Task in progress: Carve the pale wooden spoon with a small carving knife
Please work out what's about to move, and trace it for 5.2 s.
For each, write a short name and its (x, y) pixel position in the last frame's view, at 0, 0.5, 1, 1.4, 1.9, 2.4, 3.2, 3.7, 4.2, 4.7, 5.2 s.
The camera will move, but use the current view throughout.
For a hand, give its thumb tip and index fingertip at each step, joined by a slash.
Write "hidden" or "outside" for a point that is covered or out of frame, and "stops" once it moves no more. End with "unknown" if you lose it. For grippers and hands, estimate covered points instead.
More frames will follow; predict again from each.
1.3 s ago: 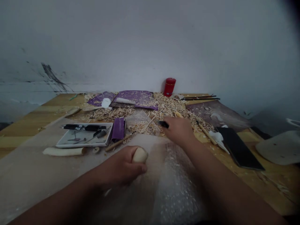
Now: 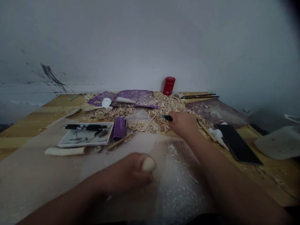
pale wooden spoon: (148, 165) (138, 145) (141, 152) (137, 143) (136, 142) (136, 143) (136, 151) (135, 141) (135, 149) (134, 138) (134, 142)
yellow and black carving knife: (170, 119) (155, 141) (154, 133) (159, 131) (151, 139) (161, 127) (163, 124) (151, 139) (159, 128) (152, 130) (147, 140)
left hand: (149, 177)/(145, 176) (145, 154)/(142, 154) (148, 175)/(148, 175) (146, 150)/(142, 151) (146, 146)/(143, 146) (145, 149)/(140, 151) (149, 160)/(142, 163) (149, 149)/(142, 147) (150, 162)/(140, 159) (142, 144)/(139, 141) (148, 146)/(145, 144)
right hand: (167, 122)/(168, 123) (153, 138)/(154, 138) (161, 129)/(160, 129) (157, 131)/(158, 131) (151, 139)/(150, 137) (160, 127)/(162, 127) (158, 127)/(160, 128) (150, 138)/(150, 137) (155, 130)/(157, 130) (148, 134)/(148, 130) (143, 145)/(148, 142)

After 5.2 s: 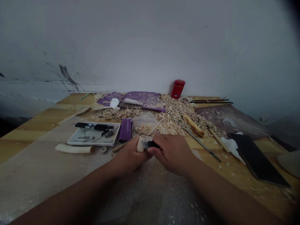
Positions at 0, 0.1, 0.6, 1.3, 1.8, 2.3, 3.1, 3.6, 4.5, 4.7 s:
yellow and black carving knife: (154, 144) (154, 146) (160, 138) (153, 147) (163, 131) (151, 149) (153, 150) (155, 149) (152, 148) (152, 146)
left hand: (155, 151)/(151, 148) (152, 154)/(152, 150) (144, 161)/(141, 154) (147, 156)/(149, 151) (142, 162)/(140, 157) (147, 158)/(150, 152) (143, 161)/(148, 155) (138, 163)/(144, 157) (148, 149)/(147, 152) (145, 147)/(144, 154)
right hand: (150, 150)/(155, 146) (149, 152)/(154, 147) (157, 141)/(162, 141) (147, 155)/(155, 149) (162, 133)/(167, 135) (145, 155)/(151, 148) (148, 156)/(154, 149) (152, 152)/(158, 145) (147, 153)/(153, 148) (148, 152)/(155, 148)

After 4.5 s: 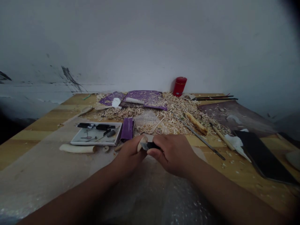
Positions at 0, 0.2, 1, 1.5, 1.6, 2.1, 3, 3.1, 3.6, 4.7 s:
pale wooden spoon: (141, 144) (142, 143) (142, 141) (142, 139) (144, 142) (142, 148) (140, 149) (139, 147) (135, 151) (138, 158)
yellow and black carving knife: (153, 146) (153, 144) (163, 126) (159, 140) (159, 141) (157, 145) (153, 149) (152, 146) (177, 116) (164, 131)
left hand: (149, 147)/(148, 150) (147, 145)/(145, 152) (147, 142)/(146, 151) (149, 142)/(148, 151) (151, 144)/(150, 151) (156, 152)/(146, 148) (147, 149)/(141, 155) (146, 148)/(139, 155) (145, 145)/(136, 156) (147, 153)/(139, 160)
right hand: (148, 151)/(154, 146) (149, 150)/(156, 146) (164, 127)/(168, 130) (155, 145)/(162, 146) (155, 146)/(161, 147) (153, 150)/(159, 149) (148, 155)/(154, 151) (148, 153)/(155, 149) (169, 122)/(173, 126) (160, 134)/(167, 135)

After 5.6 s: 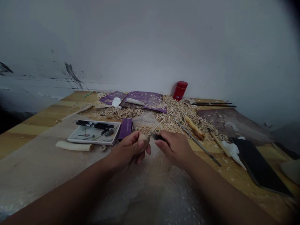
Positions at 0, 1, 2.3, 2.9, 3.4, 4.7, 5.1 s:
pale wooden spoon: (143, 140) (140, 148) (143, 168) (138, 147) (140, 147) (138, 146) (139, 148)
yellow and black carving knife: (159, 138) (155, 147) (166, 130) (152, 147) (150, 150) (159, 141) (152, 150)
left hand: (145, 140)/(146, 146) (148, 156)/(148, 153) (141, 170)/(141, 166) (148, 150)/(144, 153) (146, 152)/(142, 154) (145, 146)/(139, 155) (144, 151)/(143, 155)
right hand: (155, 142)/(162, 144) (149, 154)/(156, 148) (163, 134)/(170, 135) (147, 152)/(154, 149) (146, 156)/(154, 152) (153, 145)/(160, 144) (147, 156)/(154, 151)

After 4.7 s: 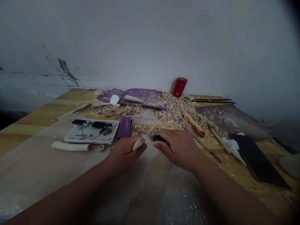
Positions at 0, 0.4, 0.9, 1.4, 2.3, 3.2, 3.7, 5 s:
pale wooden spoon: (138, 144) (139, 147) (139, 146) (134, 142) (139, 144) (137, 146) (141, 170) (132, 137)
yellow and black carving knife: (159, 139) (152, 149) (153, 146) (164, 128) (157, 139) (151, 149) (160, 128) (152, 144)
left hand: (145, 145)/(139, 154) (144, 150)/(143, 154) (144, 147)/(140, 153) (144, 143)/(141, 150) (151, 153)/(145, 141) (149, 153)/(141, 151) (147, 181)/(138, 176) (149, 139)/(145, 151)
right hand: (153, 144)/(161, 142) (147, 155)/(154, 149) (148, 154)/(155, 147) (160, 130)/(166, 133) (153, 145)/(161, 147) (147, 156)/(151, 151) (157, 134)/(161, 138) (251, 151)/(264, 146)

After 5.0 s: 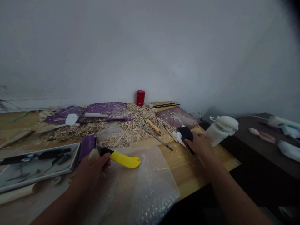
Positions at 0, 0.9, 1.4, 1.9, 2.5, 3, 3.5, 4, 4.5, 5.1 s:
pale wooden spoon: (94, 156) (93, 158) (91, 159) (94, 159) (103, 155) (104, 159) (102, 160) (100, 160) (102, 161) (104, 158)
yellow and black carving knife: (115, 156) (115, 156) (110, 155) (112, 153) (117, 151) (119, 150) (120, 150) (120, 155) (119, 156) (122, 148)
left hand: (112, 153)/(109, 165) (112, 155)/(108, 166) (109, 154)/(106, 166) (110, 155)/(105, 164) (108, 156)/(109, 159) (111, 160)/(109, 161) unknown
right hand: (186, 138)/(192, 132) (168, 140)/(172, 129) (111, 164)/(109, 148) (112, 162)/(112, 149) (114, 157)/(113, 150) (115, 157)/(119, 150) (119, 152)/(125, 149) (113, 163)/(122, 156) (113, 165)/(122, 156) (116, 156)/(121, 151)

